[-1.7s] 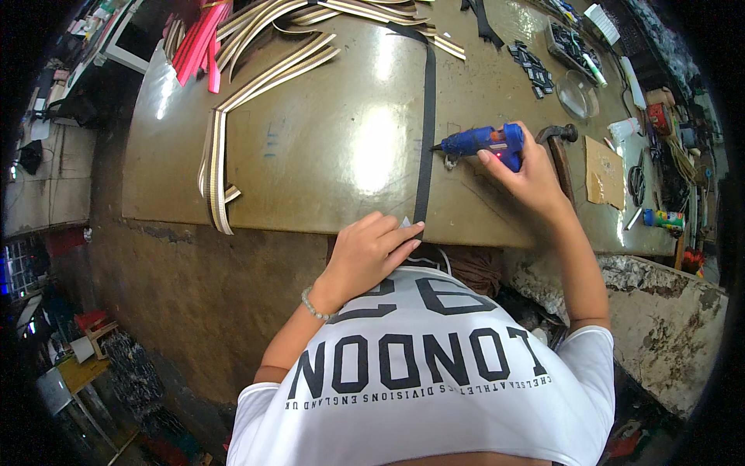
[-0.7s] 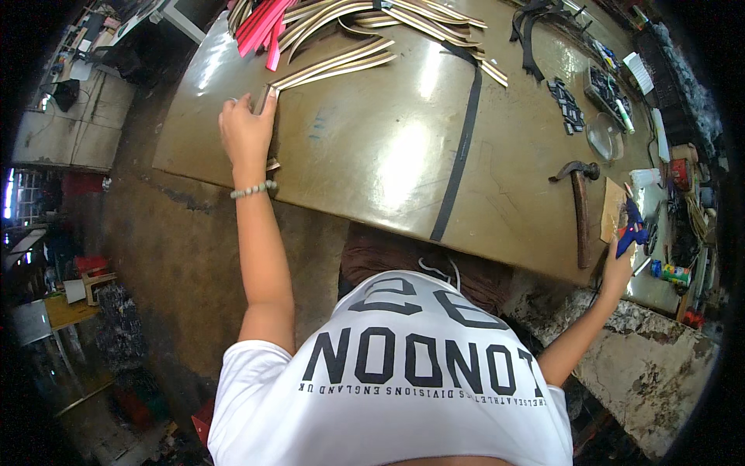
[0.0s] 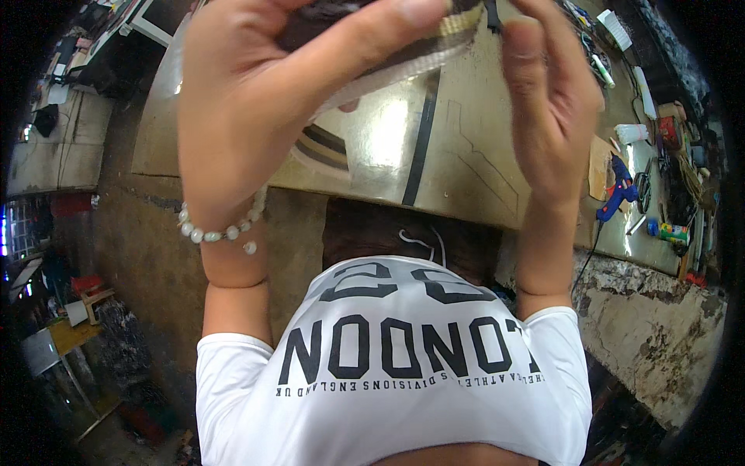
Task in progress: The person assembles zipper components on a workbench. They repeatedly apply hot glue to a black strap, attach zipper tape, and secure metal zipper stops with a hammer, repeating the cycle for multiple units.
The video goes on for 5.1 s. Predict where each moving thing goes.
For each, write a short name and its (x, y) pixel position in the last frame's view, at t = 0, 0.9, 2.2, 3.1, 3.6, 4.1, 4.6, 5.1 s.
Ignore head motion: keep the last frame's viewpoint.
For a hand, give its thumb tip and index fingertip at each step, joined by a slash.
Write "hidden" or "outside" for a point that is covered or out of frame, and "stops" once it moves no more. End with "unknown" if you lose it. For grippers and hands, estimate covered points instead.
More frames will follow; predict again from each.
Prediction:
blue hot glue gun: (620, 186) (620, 186) (498, 104) (565, 129) (600, 164) (625, 195) stops
striped V-shaped strap: (431, 37) (428, 109) (433, 118) (434, 117) (444, 119) stops
small black label: hidden hidden hidden hidden hidden (551, 84) (445, 164) (422, 133)
small white printed label: hidden hidden hidden hidden (362, 126) (355, 130) (402, 121) (382, 106)
left hand: (372, 15)/(372, 4) (414, 111)/(398, 108) (423, 125)/(423, 114) (419, 121)/(422, 113) (380, 150)/(385, 129) (384, 158)/(391, 134) (437, 166)/(427, 156) (419, 137)/(403, 137)
right hand: (496, 35)/outside (437, 115)/(441, 106) (485, 117)/(508, 99) (567, 147)/(578, 145) (597, 132)/(600, 137) (538, 84)/(543, 83) (455, 163)/(449, 141) (464, 170)/(466, 160)

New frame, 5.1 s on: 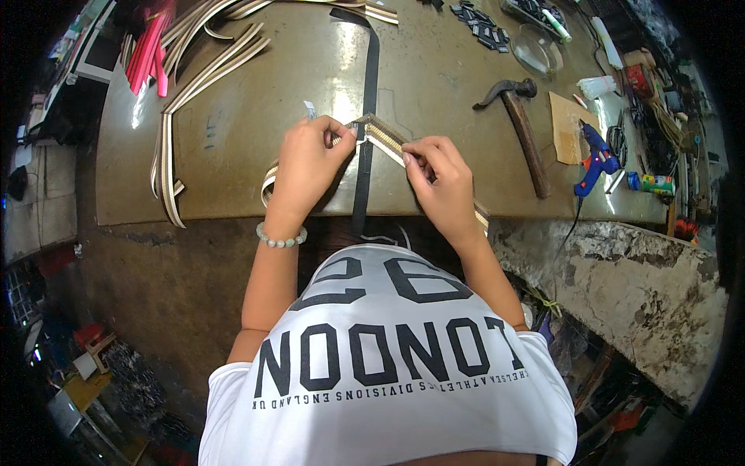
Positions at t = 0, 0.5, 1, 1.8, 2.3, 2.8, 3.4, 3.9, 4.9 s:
black strap: (371, 93) (370, 98) (371, 93) (371, 89) (366, 96) (361, 88) (361, 88) (364, 83) (392, 92)
striped V-shaped strap: (370, 127) (368, 127) (360, 129) (366, 128) (365, 131) (360, 133) (367, 128) (372, 122) (385, 144)
claw hammer with wooden handle: (523, 126) (523, 126) (523, 126) (523, 126) (523, 126) (518, 122) (430, 139) (520, 111) (527, 116)
small white printed label: (310, 111) (312, 113) (321, 117) (343, 122) (328, 124) (315, 126) (312, 129) (329, 123) (336, 106)
left hand: (353, 135)/(339, 137) (359, 132)/(352, 120) (359, 137)/(357, 128) (376, 139)/(371, 112) (359, 140)/(362, 121) (345, 140)/(345, 123) (339, 141)/(339, 128) (356, 143)/(345, 140) (373, 131)/(363, 128)
right hand: (408, 160)/(409, 150) (374, 231)/(355, 204) (374, 121)/(374, 114) (381, 95)/(411, 93) (395, 170)/(375, 138) (502, 119)/(526, 103) (409, 157)/(431, 163) (519, 118)/(528, 111) (388, 102)/(376, 70)

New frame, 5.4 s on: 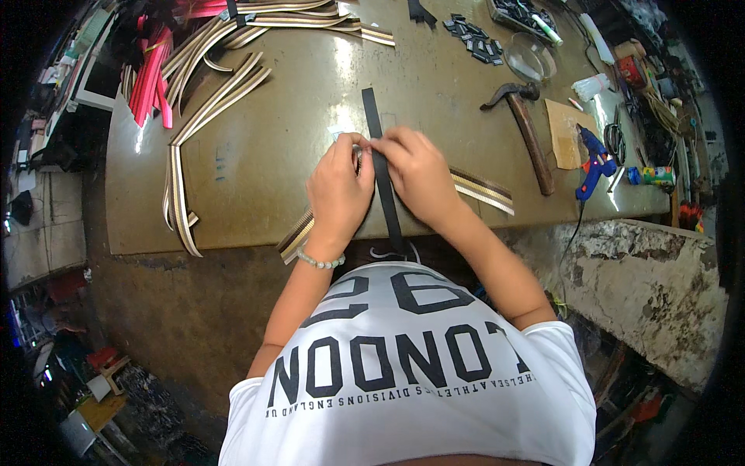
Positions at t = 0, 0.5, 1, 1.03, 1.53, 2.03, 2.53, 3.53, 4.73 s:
blue hot glue gun: (597, 160) (597, 160) (598, 156) (600, 158) (449, 122) (450, 150) (593, 153) (592, 160) (592, 160)
striped V-shaped strap: (375, 151) (383, 155) (379, 155) (380, 156) (392, 146) stops
small white printed label: (340, 137) (348, 138) (323, 161) (329, 162) (351, 147) (352, 147) (332, 159) (427, 215) (405, 175)
left hand: (367, 153)/(362, 144) (368, 154)/(376, 143) (358, 175)/(359, 160) (360, 177)/(360, 161) (372, 166)/(375, 150) (372, 166)/(374, 149) (349, 166)/(335, 131) (419, 210)/(424, 191) (393, 172)/(384, 175)
right hand: (389, 161)/(379, 144) (407, 213)/(399, 209) (589, 150)/(607, 162) (589, 147)/(604, 156) (444, 133)/(465, 110) (442, 165)/(461, 138) (590, 149)/(596, 157) (436, 202)/(415, 178) (411, 175)/(412, 175)

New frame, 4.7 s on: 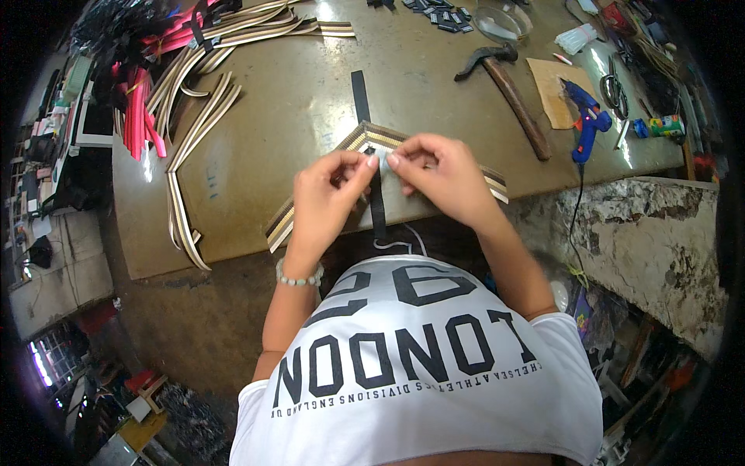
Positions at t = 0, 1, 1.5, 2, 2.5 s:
black strap: (376, 192) (376, 192) (376, 192) (374, 120) (359, 95)
small white printed label: (384, 162) (370, 139) (370, 133) (388, 140) (378, 144)
left hand: (371, 161)/(365, 165) (358, 166)/(351, 150) (360, 146)/(351, 138) (367, 145)/(356, 139) (365, 144)/(367, 126)
right hand: (389, 161)/(392, 161) (376, 140)/(394, 143) (378, 141)/(395, 141) (365, 106)/(361, 96) (411, 152)/(385, 127)

